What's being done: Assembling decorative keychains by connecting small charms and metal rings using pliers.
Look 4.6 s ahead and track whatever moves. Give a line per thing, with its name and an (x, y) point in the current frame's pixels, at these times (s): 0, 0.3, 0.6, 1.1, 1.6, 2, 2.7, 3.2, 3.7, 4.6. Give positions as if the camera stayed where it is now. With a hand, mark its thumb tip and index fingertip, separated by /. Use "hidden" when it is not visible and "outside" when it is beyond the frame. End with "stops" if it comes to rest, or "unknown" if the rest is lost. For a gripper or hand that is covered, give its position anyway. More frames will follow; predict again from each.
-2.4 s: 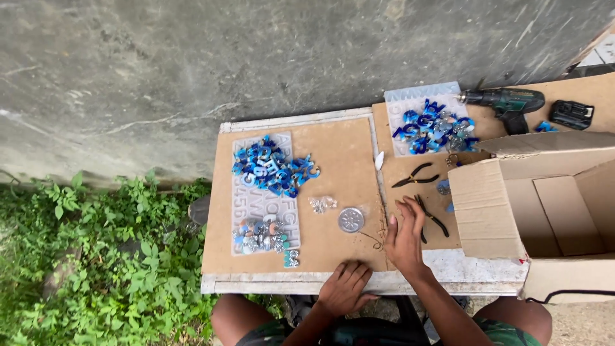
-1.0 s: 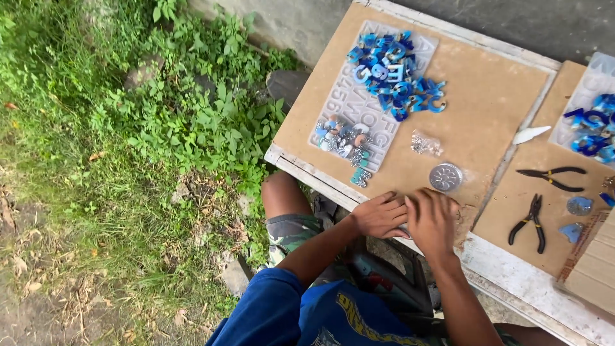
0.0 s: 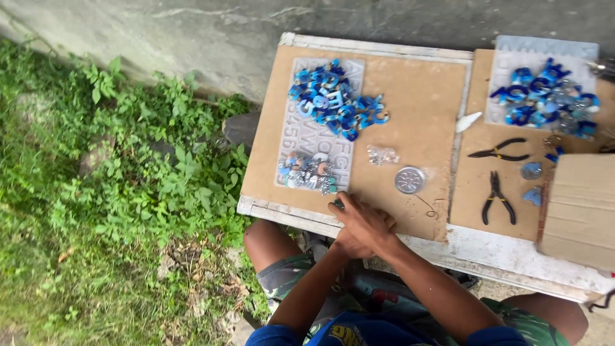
teal and silver glitter resin letter: (338, 204) (363, 199) (457, 189) (478, 219) (474, 215) (467, 226) (464, 231) (457, 215) (459, 224) (453, 221)
left hand: (380, 250)/(369, 237) (389, 255)/(386, 233) (399, 236)/(398, 219) (490, 227)/(506, 198) (472, 231)/(475, 203) (458, 232)/(466, 219) (456, 230)/(464, 223) (449, 228)/(453, 204) (469, 236)/(462, 190) (449, 227)/(445, 213)
right hand: (341, 217)/(331, 209) (364, 204)/(366, 186) (463, 195)/(471, 191) (487, 214)/(470, 197) (499, 223)/(474, 237) (489, 229)/(468, 227) (482, 234)/(469, 220) (472, 229)/(460, 238) (473, 223)/(453, 235) (462, 230)/(466, 216)

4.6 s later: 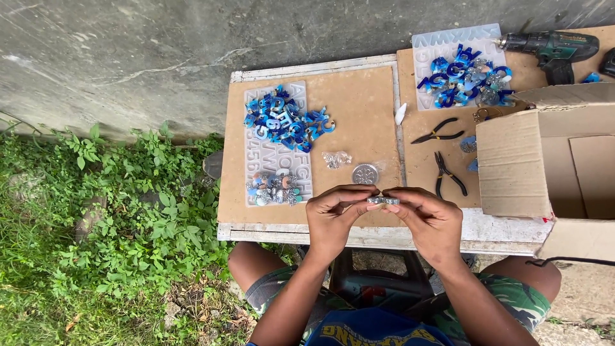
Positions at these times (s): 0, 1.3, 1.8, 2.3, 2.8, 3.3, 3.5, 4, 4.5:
teal and silver glitter resin letter: (383, 201) (384, 199) (389, 193) (387, 199) (389, 208) (371, 198) (362, 208) (349, 198) (347, 199)
left hand: (376, 206)/(369, 194) (370, 205)/(370, 196) (381, 211)/(375, 184) (377, 209)/(377, 185) (372, 206)/(385, 190) (364, 200)/(371, 205) (355, 207)/(360, 220) (348, 196)/(341, 195) (330, 187)/(326, 164)
right hand: (392, 207)/(391, 194) (392, 209)/(392, 200) (400, 204)/(402, 195) (394, 208)/(397, 197) (394, 214)/(397, 204) (377, 208)/(379, 200) (365, 216)/(374, 205) (352, 207)/(353, 195) (350, 163)/(346, 161)

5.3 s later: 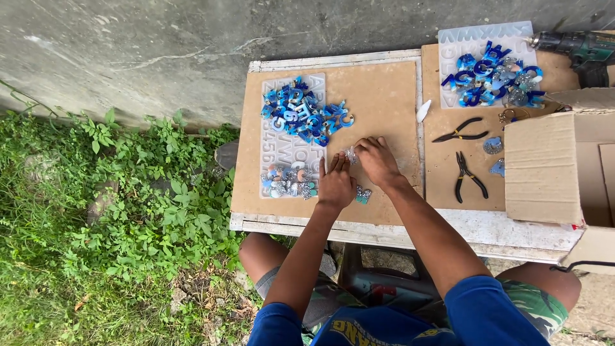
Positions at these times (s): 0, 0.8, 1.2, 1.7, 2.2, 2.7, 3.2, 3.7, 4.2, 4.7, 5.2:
small clear bag of metal findings: (350, 155) (353, 155) (353, 154) (355, 154) (365, 161) (363, 161) (359, 156) stops
tiny metal screw eye pin: hidden hidden hidden hidden hidden (377, 161) (378, 163) (379, 173) (383, 174) stops
left hand: (351, 179)/(348, 159) (351, 179)/(348, 159) (351, 178)/(348, 158) (348, 175)/(349, 158) (371, 161)/(369, 148) (376, 156)/(373, 152) (376, 169)/(379, 150) (375, 172)/(385, 172) (382, 174)/(385, 174) (380, 170)/(386, 177) (380, 173)/(384, 181)
right hand: (359, 156)/(358, 155) (362, 152)/(361, 150) (364, 149)/(364, 149) (369, 141)/(366, 143) (377, 151)/(373, 153) (382, 157)/(375, 160) (383, 163)/(383, 164) (386, 178)/(393, 160) (387, 175)/(395, 171) (391, 172)/(388, 171) (391, 175)/(391, 176)

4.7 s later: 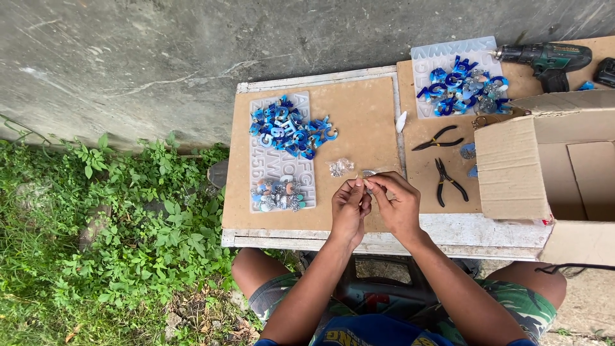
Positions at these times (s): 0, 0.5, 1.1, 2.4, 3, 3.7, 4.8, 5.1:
teal and silver glitter resin letter: (350, 205) (350, 205) (350, 205) (350, 205) (350, 205) (351, 199) (360, 210) (363, 210)
left hand: (361, 180)/(367, 186) (359, 182)/(363, 189) (354, 185)/(357, 189) (367, 196)/(365, 163) (346, 189)/(342, 178) (349, 195)/(351, 183) (353, 194)/(362, 196) (356, 195)/(367, 195)

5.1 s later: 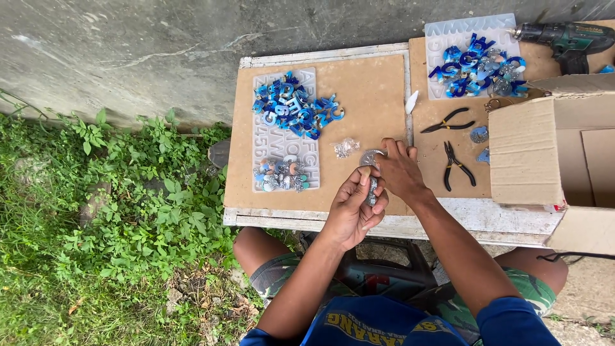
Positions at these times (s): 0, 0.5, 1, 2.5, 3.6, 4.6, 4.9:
teal and silver glitter resin letter: (372, 191) (365, 184) (377, 186) (371, 181) (368, 170) (378, 177) (377, 183)
tiny metal screw eye pin: hidden hidden (382, 170) (388, 167) (380, 163) (389, 166) (398, 173)
left hand: (366, 175)/(377, 176) (357, 167)/(368, 170) (365, 167)/(375, 167) (375, 174)/(378, 175) (358, 162)/(365, 162) (365, 161)/(375, 162) (367, 163)/(380, 167)
right hand: (379, 170)/(382, 167) (389, 151)/(388, 154) (395, 178)/(387, 187) (391, 171)/(386, 176) (391, 166)/(386, 160) (396, 164)/(386, 170) (413, 166)/(400, 178)

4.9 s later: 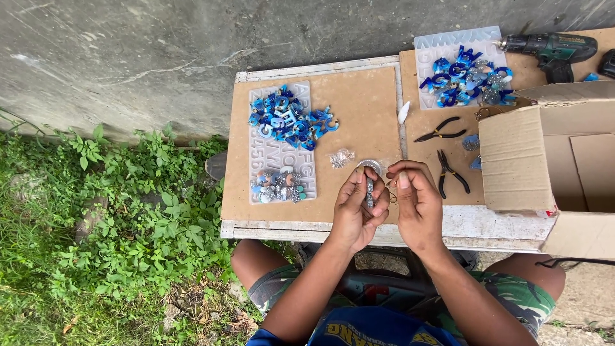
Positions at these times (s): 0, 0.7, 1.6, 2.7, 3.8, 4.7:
teal and silver glitter resin letter: (370, 192) (371, 201) (376, 201) (372, 196) (362, 192) (329, 199)
tiny metal screw eye pin: (390, 182) (390, 187) (384, 189) (380, 184) (368, 180) hidden
left hand: (360, 173)/(373, 177) (364, 179)/(377, 188) (358, 184)/(374, 188) (366, 189)/(374, 191) (352, 186)/(360, 187) (316, 183)/(331, 190)
right hand: (404, 175)/(393, 187) (397, 183)/(393, 193) (391, 192)/(388, 203) (390, 186)/(388, 196) (374, 182)/(373, 197) (349, 191)/(359, 184)

